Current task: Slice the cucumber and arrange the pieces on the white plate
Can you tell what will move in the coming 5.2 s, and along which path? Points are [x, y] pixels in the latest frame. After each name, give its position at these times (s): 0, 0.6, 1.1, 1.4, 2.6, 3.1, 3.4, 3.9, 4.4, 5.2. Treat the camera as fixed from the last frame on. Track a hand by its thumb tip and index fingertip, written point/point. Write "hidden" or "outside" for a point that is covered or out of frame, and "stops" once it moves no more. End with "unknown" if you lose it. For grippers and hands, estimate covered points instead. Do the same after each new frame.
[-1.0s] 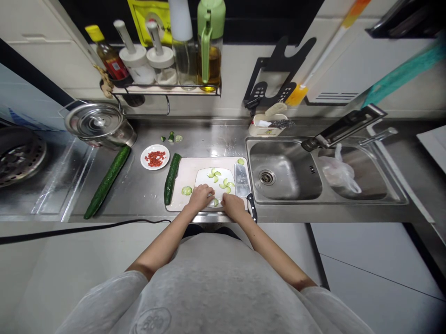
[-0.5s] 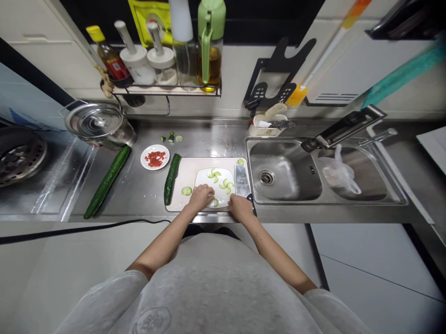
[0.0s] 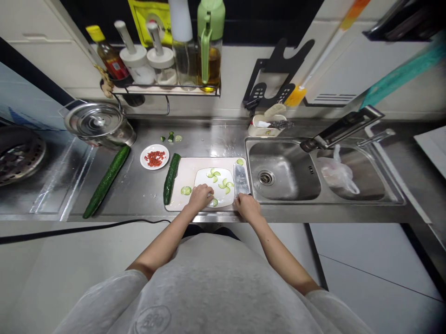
thin cucumber slice: [240, 161] [240, 161] [240, 161] [241, 161] [212, 175] [208, 182] stops
thin cucumber slice: [186, 190] [187, 190] [188, 190] [188, 190] [202, 187] [198, 191] [185, 190] stops
left hand: [212, 195]/[213, 195] [197, 187]/[198, 185] [184, 189]/[185, 187] [185, 190]/[185, 188] [202, 183]/[200, 181] [203, 177]/[204, 181] [205, 179]/[207, 179] [206, 180]/[204, 175] [207, 179]/[201, 172] [208, 179]/[202, 168]
right hand: [239, 199]/[239, 200] [242, 198]/[238, 196] [242, 191]/[241, 191] [245, 167]/[241, 163] [215, 182]/[213, 180] [210, 180]/[210, 181] [210, 181]/[209, 181] [209, 182]/[209, 183] stops

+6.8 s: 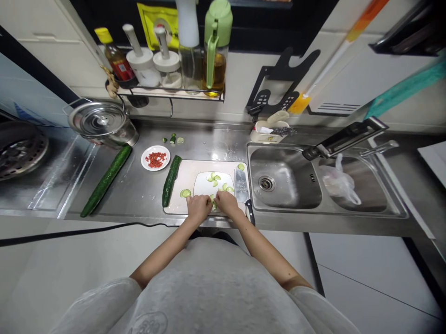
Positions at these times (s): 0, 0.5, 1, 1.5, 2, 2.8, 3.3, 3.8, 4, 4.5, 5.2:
thin cucumber slice: [185, 193] [185, 193] [185, 193] [185, 193] [187, 193] [190, 192] [190, 193] [203, 192] [205, 192] [206, 186] [205, 178]
left hand: [212, 201]/[211, 206] [210, 202]/[209, 204] [210, 198]/[208, 200] [212, 200]/[209, 201] [190, 191]/[189, 189] [187, 193]/[188, 192] [185, 192]/[188, 194] [198, 192]/[201, 192] [204, 192]/[206, 189] [206, 187]/[202, 181] [206, 180]/[202, 174]
right hand: [216, 198]/[217, 200] [218, 198]/[220, 196] [222, 200]/[225, 201] [222, 200]/[224, 201] [242, 194]/[243, 198] [234, 195]/[234, 200] [232, 201]/[232, 206] [212, 197]/[209, 195] [209, 193]/[207, 190] [209, 186]/[210, 188] [209, 183]/[208, 184]

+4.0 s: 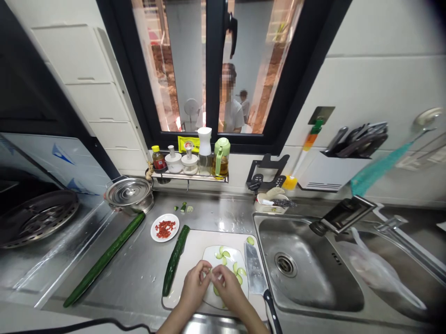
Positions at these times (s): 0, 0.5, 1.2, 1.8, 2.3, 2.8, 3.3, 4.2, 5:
thin cucumber slice: [210, 275] [211, 266] [211, 255] [206, 257] [205, 267] stops
left hand: [209, 274]/[211, 270] [211, 267]/[207, 259] [211, 258]/[207, 249] [209, 260]/[204, 252] [203, 267]/[206, 258] [202, 264]/[205, 258] [203, 266]/[204, 261] [180, 266]/[182, 261] [187, 278]/[187, 272]
right hand: [215, 276]/[212, 272] [214, 266]/[215, 270] [214, 262]/[214, 263] [207, 264]/[208, 269] [207, 270]/[209, 277] [210, 270]/[210, 272] [207, 274]/[206, 273] [233, 270]/[230, 269] [240, 283]/[237, 283]

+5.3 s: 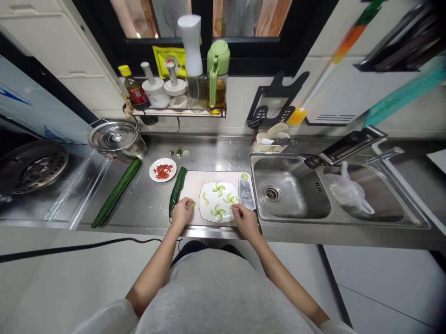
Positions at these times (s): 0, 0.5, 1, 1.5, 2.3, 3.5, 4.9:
thin cucumber slice: [192, 203] [208, 207] [210, 210] [209, 205] [209, 205] [203, 197] [203, 198]
left hand: [193, 205]/[193, 203] [210, 205]/[207, 202] [210, 204]/[212, 205] [210, 207]/[207, 199] [212, 206]/[206, 196] [201, 200]/[201, 195] [202, 199]/[203, 197]
right hand: [234, 208]/[231, 208] [212, 206]/[211, 206] [215, 210]/[214, 211] [214, 209]/[215, 213] [213, 208]/[214, 211] [208, 196]/[209, 197] [206, 200]/[204, 197]

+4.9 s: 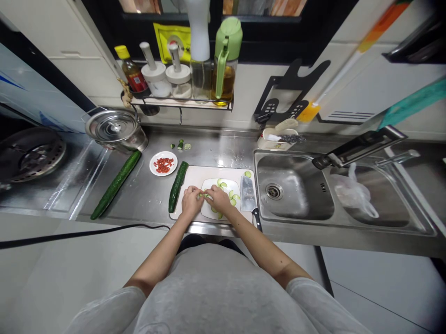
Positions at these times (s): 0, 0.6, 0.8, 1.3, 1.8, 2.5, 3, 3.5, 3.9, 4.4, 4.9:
left hand: [202, 196]/[204, 194] [203, 195]/[204, 193] [203, 196]/[204, 194] [202, 195]/[203, 192] [205, 194]/[204, 192] [204, 193]/[203, 191] [183, 187]/[182, 185] [171, 185]/[171, 183] [158, 172]/[158, 171] [167, 160]/[166, 159] [166, 157]/[167, 158]
right hand: [206, 197]/[205, 194] [208, 197]/[206, 193] [208, 196]/[206, 194] [218, 193]/[217, 190] [217, 201]/[213, 196] [216, 198]/[213, 193] [268, 196]/[266, 193] [266, 201]/[264, 198] [259, 198]/[258, 195] stops

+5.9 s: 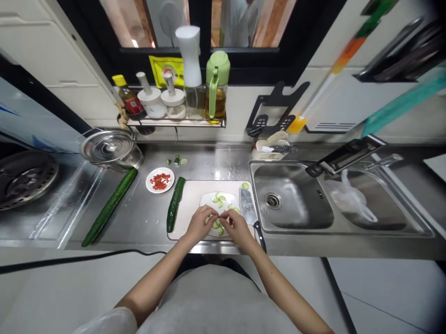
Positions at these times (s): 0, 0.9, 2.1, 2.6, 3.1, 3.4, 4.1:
small red chili piece: [218, 216] [218, 200] stops
left hand: [217, 215]/[219, 217] [216, 198]/[215, 198] [218, 199]/[216, 198] [200, 194]/[199, 194] [163, 192]/[162, 191] [162, 186]/[162, 184] [163, 183]/[164, 184]
right hand: [222, 218]/[221, 220] [222, 200]/[222, 202] [222, 199]/[222, 200] [235, 197]/[233, 199] [243, 202]/[243, 205] stops

